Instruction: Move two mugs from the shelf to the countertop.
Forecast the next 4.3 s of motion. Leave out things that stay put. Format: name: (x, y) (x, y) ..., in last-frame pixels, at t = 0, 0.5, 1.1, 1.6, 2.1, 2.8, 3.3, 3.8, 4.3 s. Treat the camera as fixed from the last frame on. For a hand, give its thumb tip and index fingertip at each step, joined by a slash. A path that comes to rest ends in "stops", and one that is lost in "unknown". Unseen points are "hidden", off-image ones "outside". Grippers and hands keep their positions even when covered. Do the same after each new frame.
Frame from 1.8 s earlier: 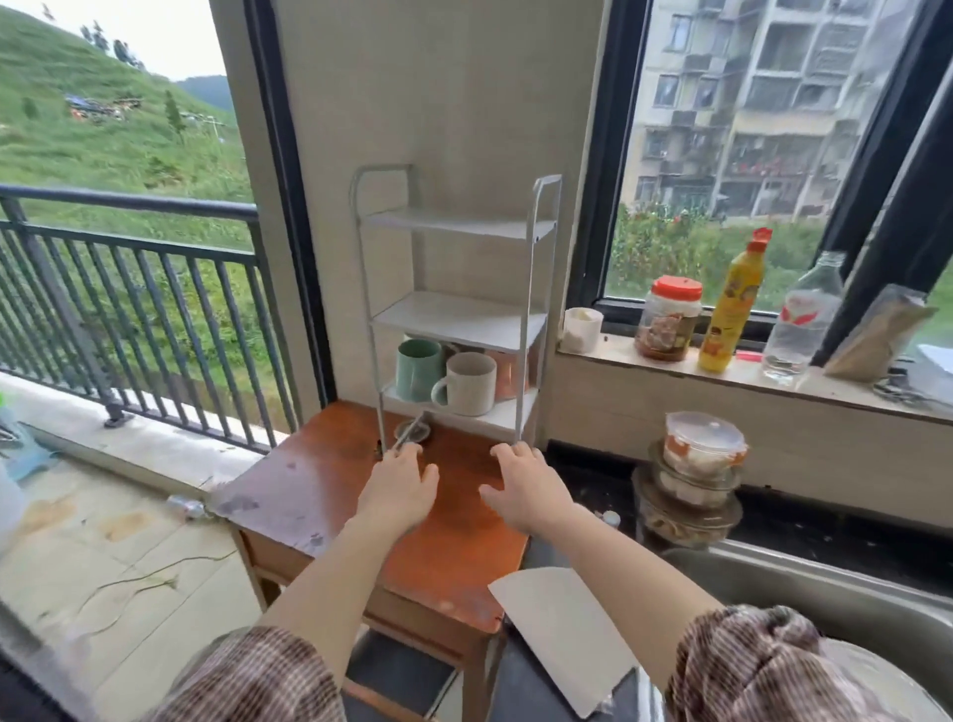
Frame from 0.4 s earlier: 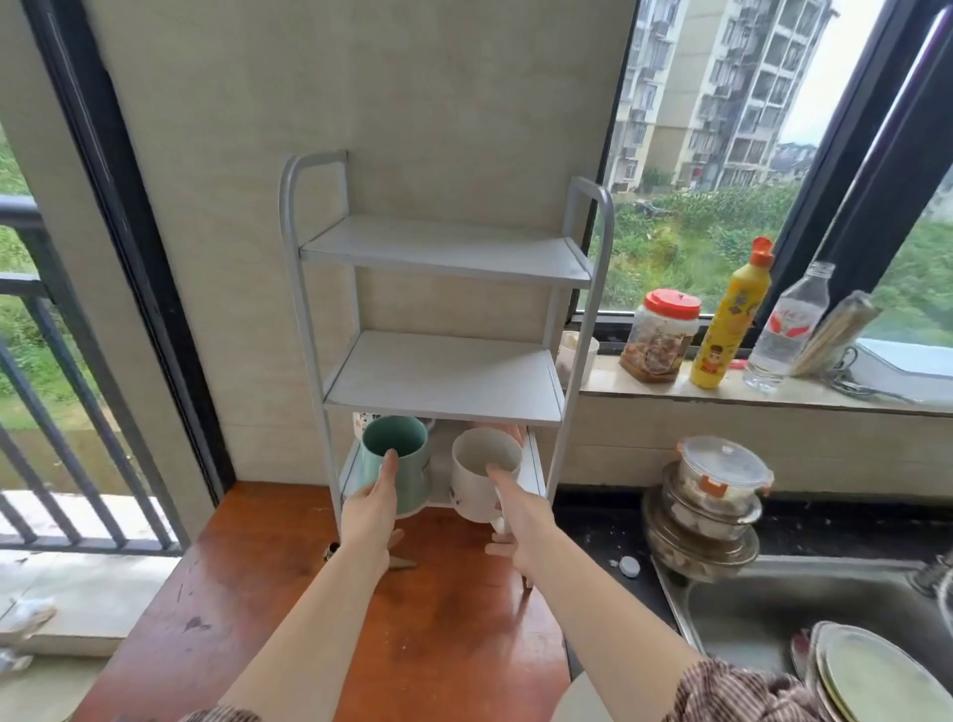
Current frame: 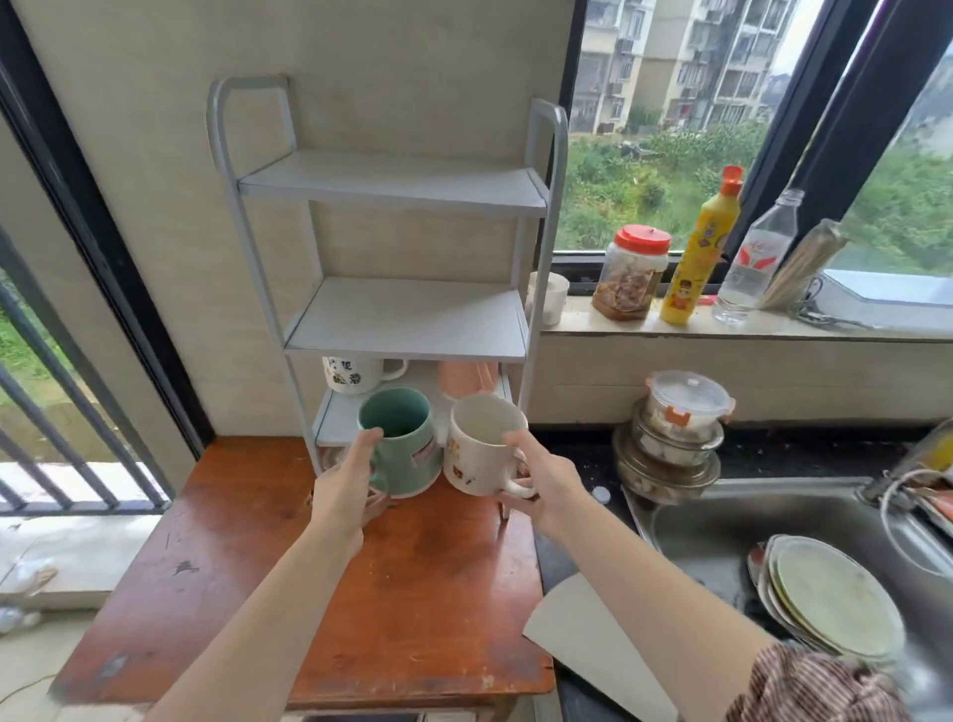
mint green mug: (401, 441) (670, 614) outside hidden hidden hidden hidden hidden hidden
white mug with colored print: (484, 444) (772, 632) outside hidden hidden hidden hidden hidden hidden
left hand: (381, 429)/(373, 449) (620, 589)/(616, 604) outside unknown
right hand: (500, 442)/(505, 457) (781, 613)/(771, 624) outside unknown

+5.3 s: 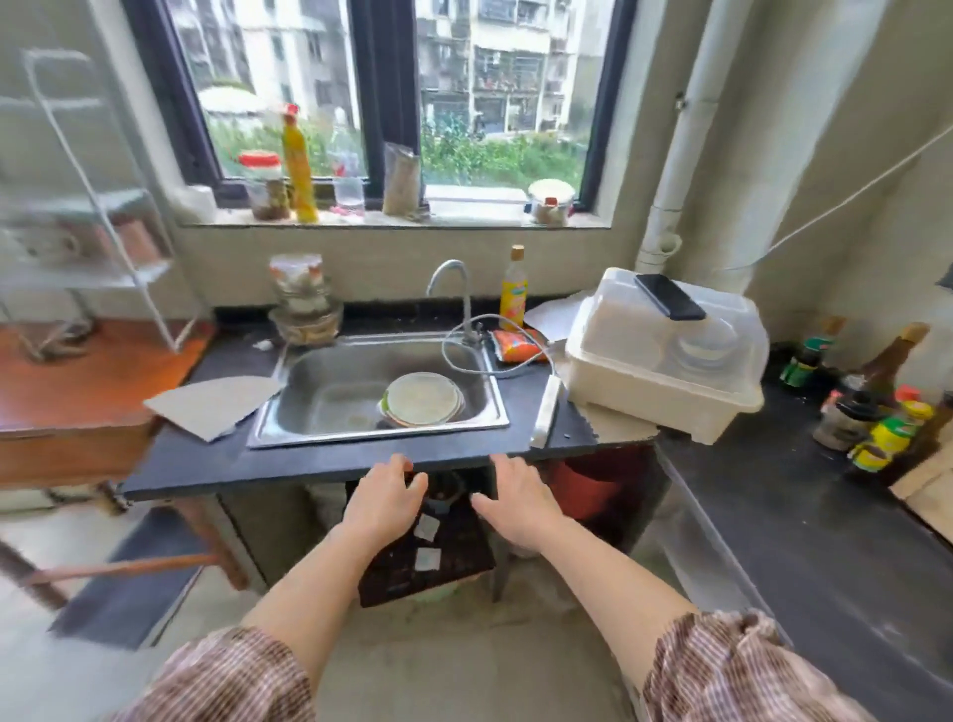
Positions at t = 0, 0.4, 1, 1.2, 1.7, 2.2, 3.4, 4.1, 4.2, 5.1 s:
white mug with black print: (45, 246) (45, 246) (45, 246) (45, 246) (45, 246) (21, 256) (19, 290) (307, 395) (356, 414) outside
salmon pink mug: (127, 241) (127, 241) (127, 241) (127, 241) (127, 241) (112, 262) (105, 298) (365, 434) (421, 467) outside
left hand: (422, 470)/(410, 465) (244, 390)/(240, 394) (62, 317)/(56, 321) (31, 291)/(33, 293) (60, 253)/(65, 245) (45, 250)/(46, 248) outside (288, 381)/(290, 400) (343, 399)/(342, 414) outside
right hand: (473, 492)/(495, 458) (291, 396)/(306, 364) (107, 323)/(119, 304) (59, 298)/(79, 274) (78, 268)/(106, 237) (100, 255)/(101, 258) (90, 271)/(117, 301) (361, 411)/(373, 441) (420, 444)/(436, 479) outside

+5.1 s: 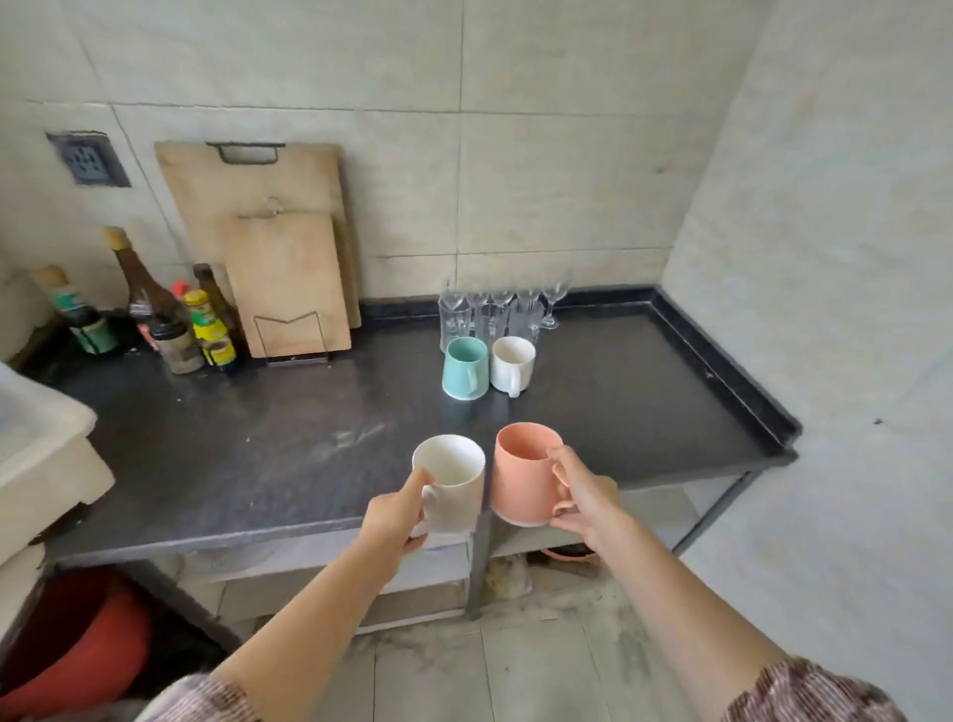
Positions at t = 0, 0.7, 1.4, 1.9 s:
white mug with black print: (450, 482) (570, 366) (558, 349) (559, 347)
salmon pink mug: (527, 473) (610, 356) (595, 351) (598, 351)
left hand: (427, 468)/(429, 502) (559, 362)/(564, 380) (558, 358)/(570, 373) (561, 358)/(575, 375)
right hand: (544, 452)/(543, 478) (622, 340)/(622, 364) (605, 348)/(605, 369) (602, 352)/(606, 370)

